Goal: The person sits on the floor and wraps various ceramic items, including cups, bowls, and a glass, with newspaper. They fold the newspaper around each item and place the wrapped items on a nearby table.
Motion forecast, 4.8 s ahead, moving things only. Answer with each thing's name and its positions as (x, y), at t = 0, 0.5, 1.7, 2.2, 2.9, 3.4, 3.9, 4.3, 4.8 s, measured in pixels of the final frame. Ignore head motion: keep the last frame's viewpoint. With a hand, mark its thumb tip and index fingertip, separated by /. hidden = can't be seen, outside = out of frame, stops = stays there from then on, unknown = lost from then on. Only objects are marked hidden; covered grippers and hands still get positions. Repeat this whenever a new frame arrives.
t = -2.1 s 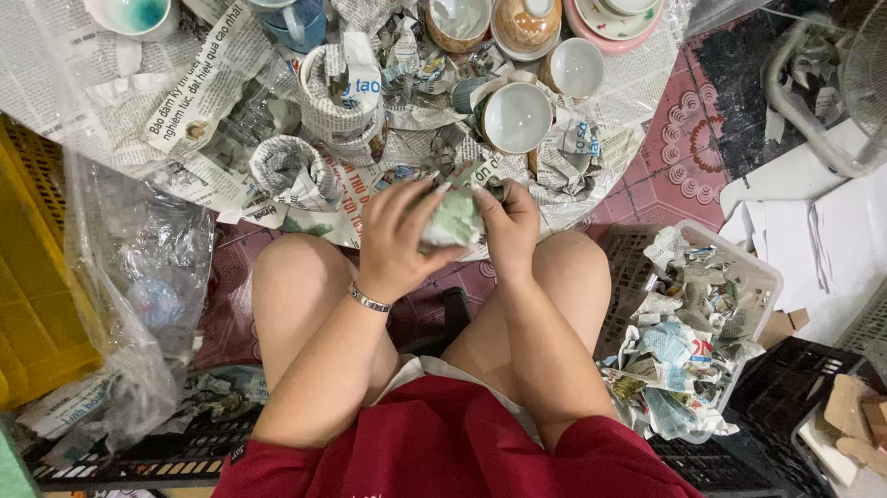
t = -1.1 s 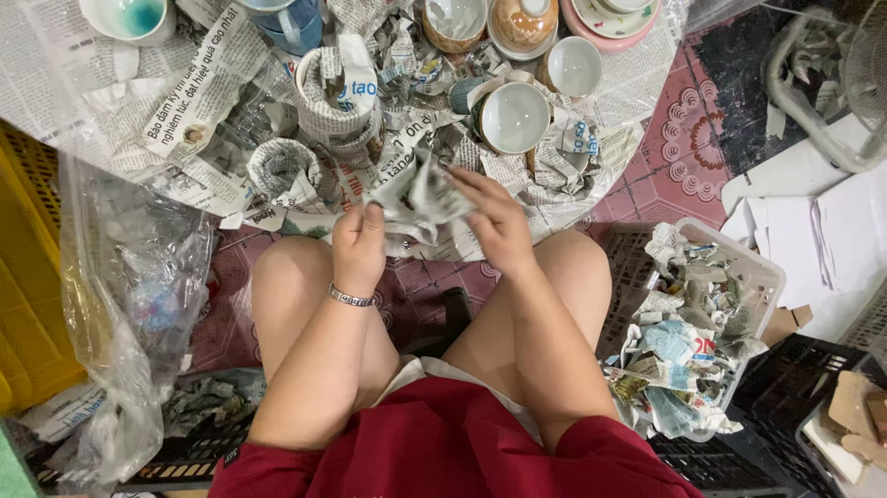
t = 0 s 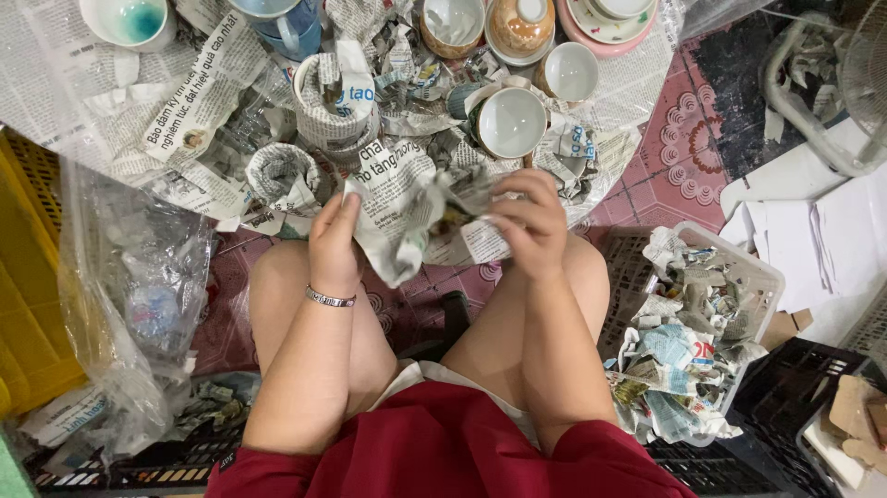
newspaper sheet with green print: (413, 210) (403, 254) (313, 353) (316, 352) (260, 374) (261, 373) (295, 376) (298, 371) (306, 379)
orange ceramic cup with white inside: (510, 122) (510, 122) (510, 123) (523, 170) (318, 372) (325, 339) (351, 314) (360, 349) (363, 315)
left hand: (348, 200)/(363, 189) (318, 196)/(358, 177) (305, 352)/(271, 285) (316, 350)/(247, 298) (210, 423)/(135, 415) (315, 467)/(356, 445) (355, 431)/(352, 426) (382, 415)/(407, 420) (309, 461)/(329, 433)
right hand: (485, 220)/(487, 210) (516, 241)/(499, 258) (501, 166)/(520, 146) (536, 228)/(538, 223) (350, 403)/(348, 376) (360, 362)/(358, 348) (391, 341)/(388, 329) (395, 373)/(393, 356) (394, 347)/(395, 334)

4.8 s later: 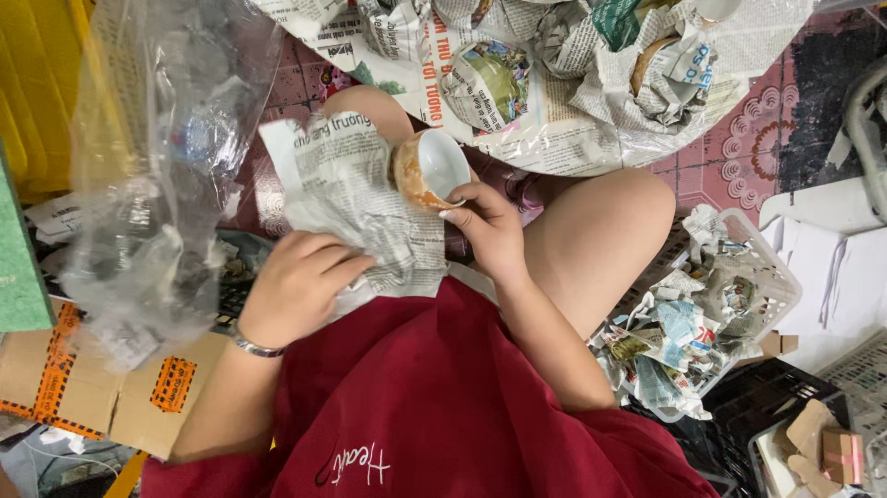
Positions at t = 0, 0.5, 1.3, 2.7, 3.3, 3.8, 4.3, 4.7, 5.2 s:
newspaper sheet with green print: (358, 208) (368, 211) (375, 134) (380, 176) (388, 188) (366, 188) (365, 192) (356, 185) (363, 177)
orange ceramic cup with white inside: (431, 170) (443, 168) (402, 231) (383, 205) (372, 199) (365, 197) (367, 201) (368, 196) hidden
left hand: (340, 281)/(370, 260) (293, 273)/(334, 247) (417, 259)/(407, 197) (406, 234)/(340, 161) (396, 241)/(383, 178) (372, 242)/(368, 173) (375, 231)/(367, 166) (353, 262)/(336, 183) (376, 223)/(355, 172)
right hand: (447, 215)/(452, 204) (449, 215)/(461, 196) (438, 258)/(438, 241) (444, 191)/(440, 171) (459, 218)/(431, 184) (391, 221)/(398, 199) (391, 258)/(385, 205) (389, 246)/(394, 211) (387, 228)/(390, 199)

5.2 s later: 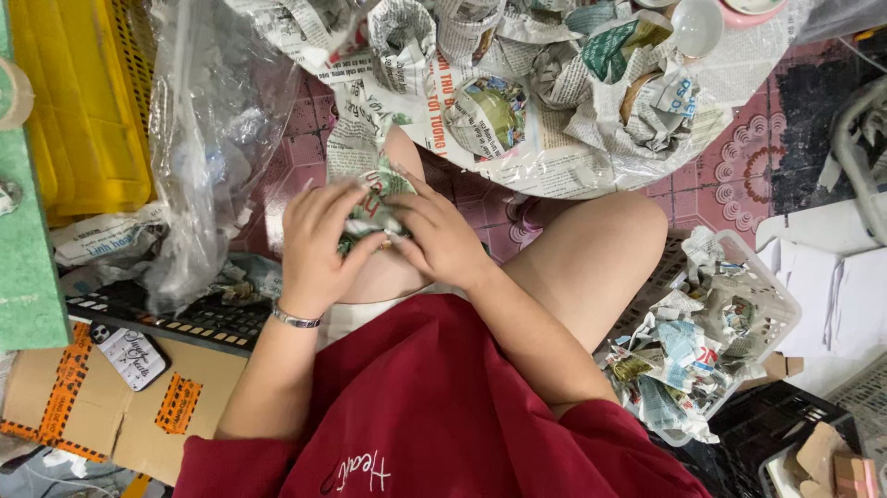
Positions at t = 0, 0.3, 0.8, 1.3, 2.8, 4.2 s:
newspaper sheet with green print: (369, 194) (368, 190) (360, 179) (355, 187) (352, 218) (392, 202)
left hand: (381, 236)/(361, 189) (369, 213)/(332, 159) (344, 149)/(342, 124) (318, 151)/(327, 139) (305, 241)/(302, 193) (379, 200)/(389, 138)
right hand: (391, 242)/(394, 215) (392, 248)/(390, 228) (397, 254)/(395, 234) (396, 256)/(395, 237) (397, 251)/(386, 209) (398, 244)/(398, 221)

